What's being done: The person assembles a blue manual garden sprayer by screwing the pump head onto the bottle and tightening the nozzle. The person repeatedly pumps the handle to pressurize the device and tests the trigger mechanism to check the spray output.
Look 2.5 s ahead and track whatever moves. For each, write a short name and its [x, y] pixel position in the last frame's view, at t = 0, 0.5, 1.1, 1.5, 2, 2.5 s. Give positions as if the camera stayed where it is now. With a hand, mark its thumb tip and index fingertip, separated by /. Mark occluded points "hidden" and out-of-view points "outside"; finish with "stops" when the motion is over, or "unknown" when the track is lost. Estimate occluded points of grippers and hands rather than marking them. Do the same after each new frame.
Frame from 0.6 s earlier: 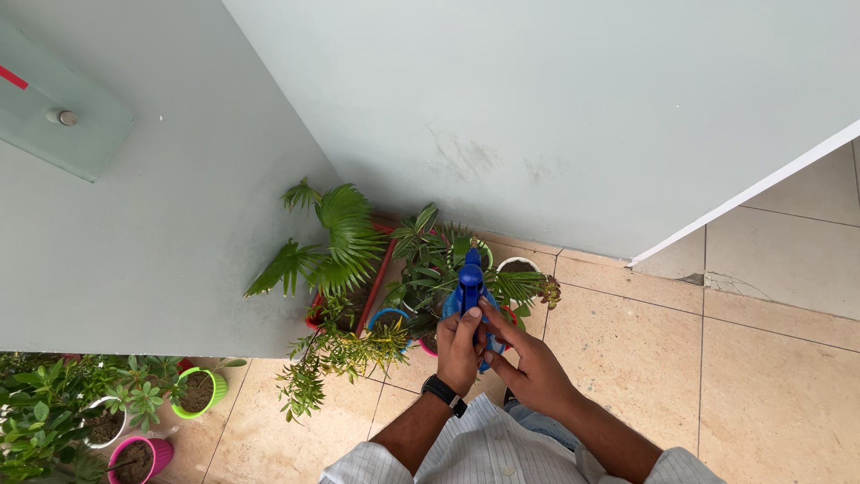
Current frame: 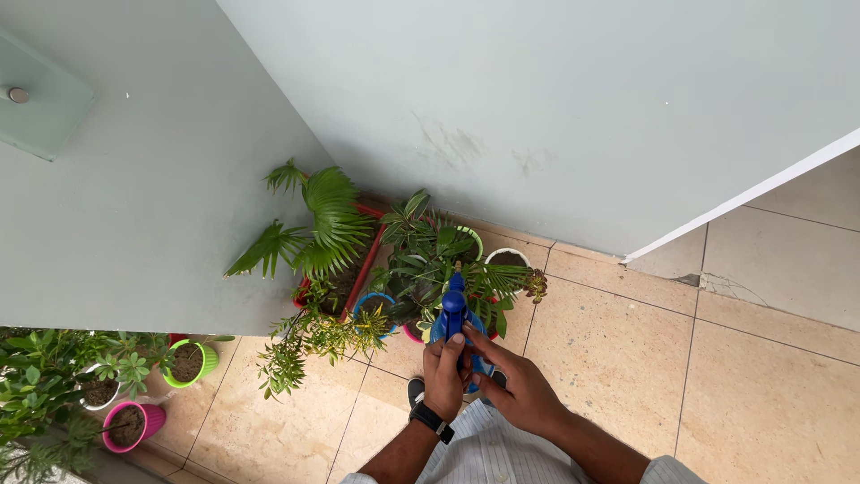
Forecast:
blue garden pump sprayer: [456, 327] [488, 306] [516, 256] [517, 241] [520, 229] [512, 229]
left hand: [456, 334]/[466, 362] [490, 314]/[492, 342] [515, 255]/[511, 289] [514, 232]/[510, 268] [514, 216]/[509, 253] [505, 217]/[502, 254]
right hand: [477, 377]/[470, 324] [500, 358]/[503, 304] [535, 299]/[532, 254] [533, 282]/[532, 235] [534, 270]/[533, 223] [527, 272]/[525, 225]

